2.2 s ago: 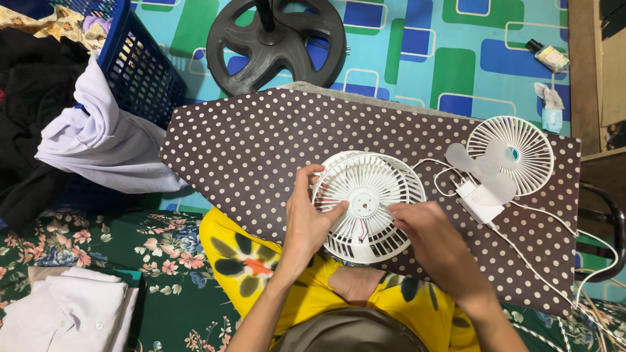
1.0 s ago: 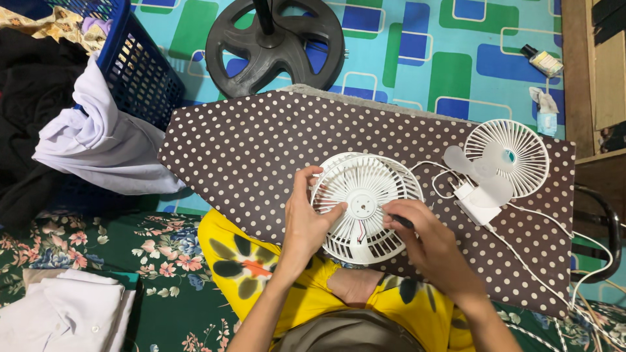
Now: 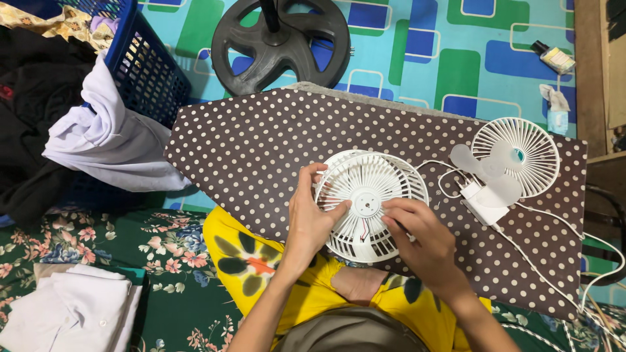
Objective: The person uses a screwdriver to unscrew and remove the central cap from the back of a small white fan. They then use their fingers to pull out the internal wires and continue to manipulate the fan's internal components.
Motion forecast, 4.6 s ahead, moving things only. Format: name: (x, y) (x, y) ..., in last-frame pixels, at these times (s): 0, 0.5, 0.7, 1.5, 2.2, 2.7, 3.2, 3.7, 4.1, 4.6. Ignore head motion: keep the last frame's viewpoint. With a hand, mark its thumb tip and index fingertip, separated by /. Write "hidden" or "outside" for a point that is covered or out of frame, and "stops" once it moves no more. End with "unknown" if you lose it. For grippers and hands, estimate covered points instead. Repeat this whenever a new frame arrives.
black-handled screwdriver: (393, 217) (399, 223) (402, 216) (402, 213) (391, 209) (401, 208) (394, 206) (402, 212) (407, 204) (415, 208)
right hand: (385, 217)/(390, 210) (394, 226)/(391, 212) (393, 214)/(400, 207) (395, 219)/(399, 201) (394, 224)/(389, 209) (391, 201)/(401, 200) (399, 218)/(396, 203) (395, 216)/(396, 202) (397, 199)/(406, 198) (406, 204)/(411, 204)

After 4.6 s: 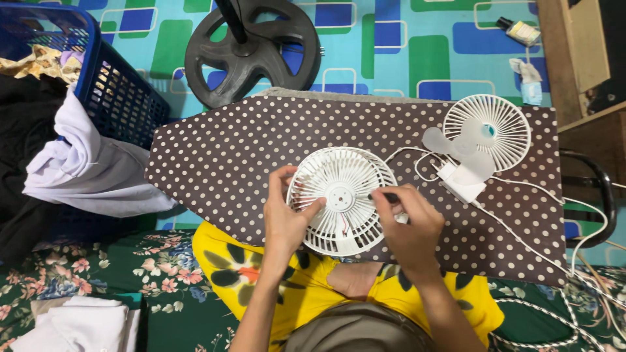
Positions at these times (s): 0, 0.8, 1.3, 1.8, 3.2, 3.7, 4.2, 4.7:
black-handled screwdriver: (387, 197) (424, 184) (453, 191) (375, 209) (387, 223) (381, 224) (377, 224) (372, 220)
left hand: (322, 200)/(295, 170) (323, 203)/(292, 171) (325, 207)/(295, 169) (324, 225)/(318, 209) (327, 230)/(327, 220) (323, 227)/(325, 219) (328, 228)/(312, 206) (327, 223)/(304, 196)
right hand: (378, 193)/(383, 193) (415, 188)/(424, 183) (434, 187)/(439, 183) (346, 218)/(348, 207) (416, 227)/(391, 214) (395, 232)/(384, 219) (383, 229)/(383, 219) (374, 225)/(376, 210)

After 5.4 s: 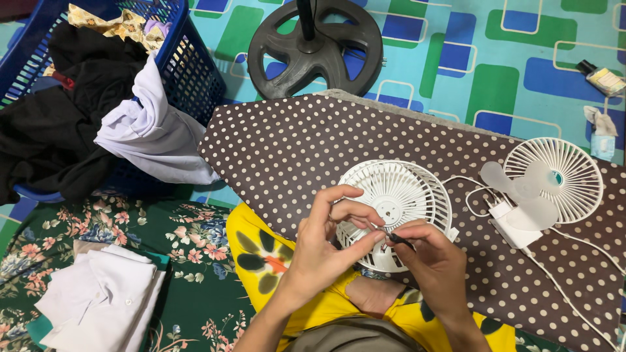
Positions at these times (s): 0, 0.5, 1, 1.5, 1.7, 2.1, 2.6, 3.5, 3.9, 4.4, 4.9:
black-handled screwdriver: (398, 240) (425, 239) (416, 239) (411, 238) (417, 233) (436, 231) (450, 233) (450, 233) (433, 237) (412, 246) (406, 239)
left hand: (380, 236)/(360, 191) (357, 215)/(336, 186) (363, 216)/(338, 185) (362, 217)/(337, 187) (361, 214)/(336, 185) (351, 213)/(334, 189) (381, 251)/(377, 250) (377, 244)/(393, 243) (379, 228)/(382, 221) (363, 214)/(370, 208) (367, 218)/(373, 213)
right hand: (396, 246)/(396, 235) (423, 248)/(426, 236) (415, 247)/(421, 235) (409, 245)/(414, 233) (418, 241)/(424, 230) (442, 239)/(444, 230) (454, 240)/(456, 232) (454, 240)/(455, 232) (435, 245)/(435, 235) (416, 250)/(421, 241) (411, 244)/(417, 236)

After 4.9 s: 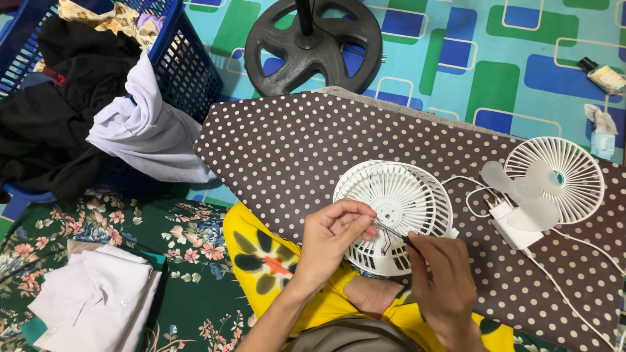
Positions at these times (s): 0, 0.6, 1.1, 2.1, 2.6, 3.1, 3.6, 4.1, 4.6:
black-handled screwdriver: (407, 241) (404, 237) (421, 228) (396, 213) (381, 205) (373, 205) (380, 206) (388, 207) (397, 207)
left hand: (367, 219)/(373, 214) (368, 225)/(372, 216) (364, 217)/(367, 208) (365, 212)/(355, 195) (360, 215)/(344, 177) stops
right hand: (412, 246)/(417, 239) (399, 241)/(399, 226) (416, 233)/(420, 220) (382, 219)/(382, 208) (379, 214)/(376, 201) (374, 212)/(372, 201) (379, 218)/(378, 212) (383, 222)/(377, 208) (407, 222)/(400, 201)

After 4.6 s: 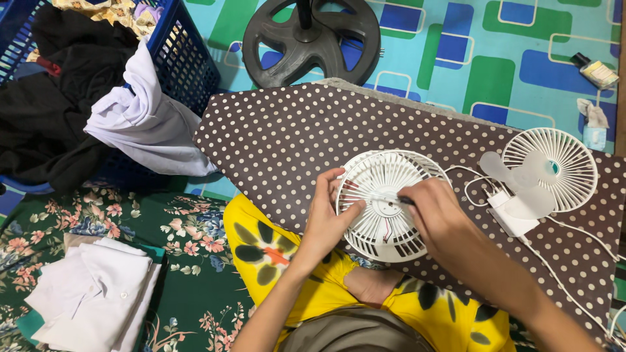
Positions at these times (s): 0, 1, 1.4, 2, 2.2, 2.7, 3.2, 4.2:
black-handled screwdriver: (401, 199) (390, 201) (387, 201) (381, 202) (380, 202) (371, 202) (371, 202) hidden
right hand: (410, 213)/(404, 193) (398, 211)/(398, 196) (394, 212)/(393, 195) (393, 217)/(387, 198) (393, 219)/(384, 197) (402, 228)/(372, 205) (409, 225)/(375, 200) (386, 216)/(381, 206)

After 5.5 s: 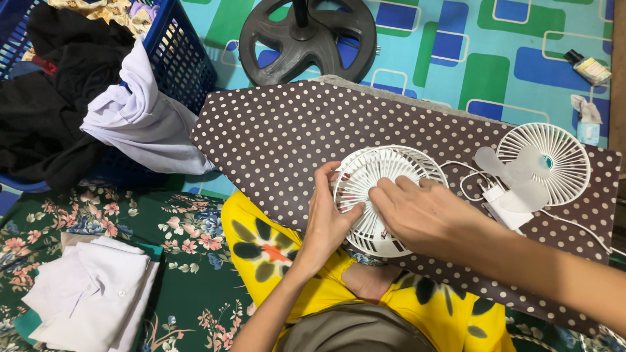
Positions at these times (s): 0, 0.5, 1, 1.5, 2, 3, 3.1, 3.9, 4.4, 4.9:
left hand: (362, 205)/(337, 164) (362, 204)/(337, 165) (362, 204)/(337, 166) (364, 203)/(337, 166) (367, 205)/(335, 166) (351, 214)/(362, 189) stops
right hand: (391, 209)/(394, 206) (389, 205)/(395, 200) (375, 210)/(390, 205) (386, 210)/(386, 209) (359, 211)/(393, 214) (396, 217)/(394, 211) (397, 210)/(401, 210) (401, 237)/(393, 217) (383, 229)/(399, 226) (400, 240)/(397, 226)

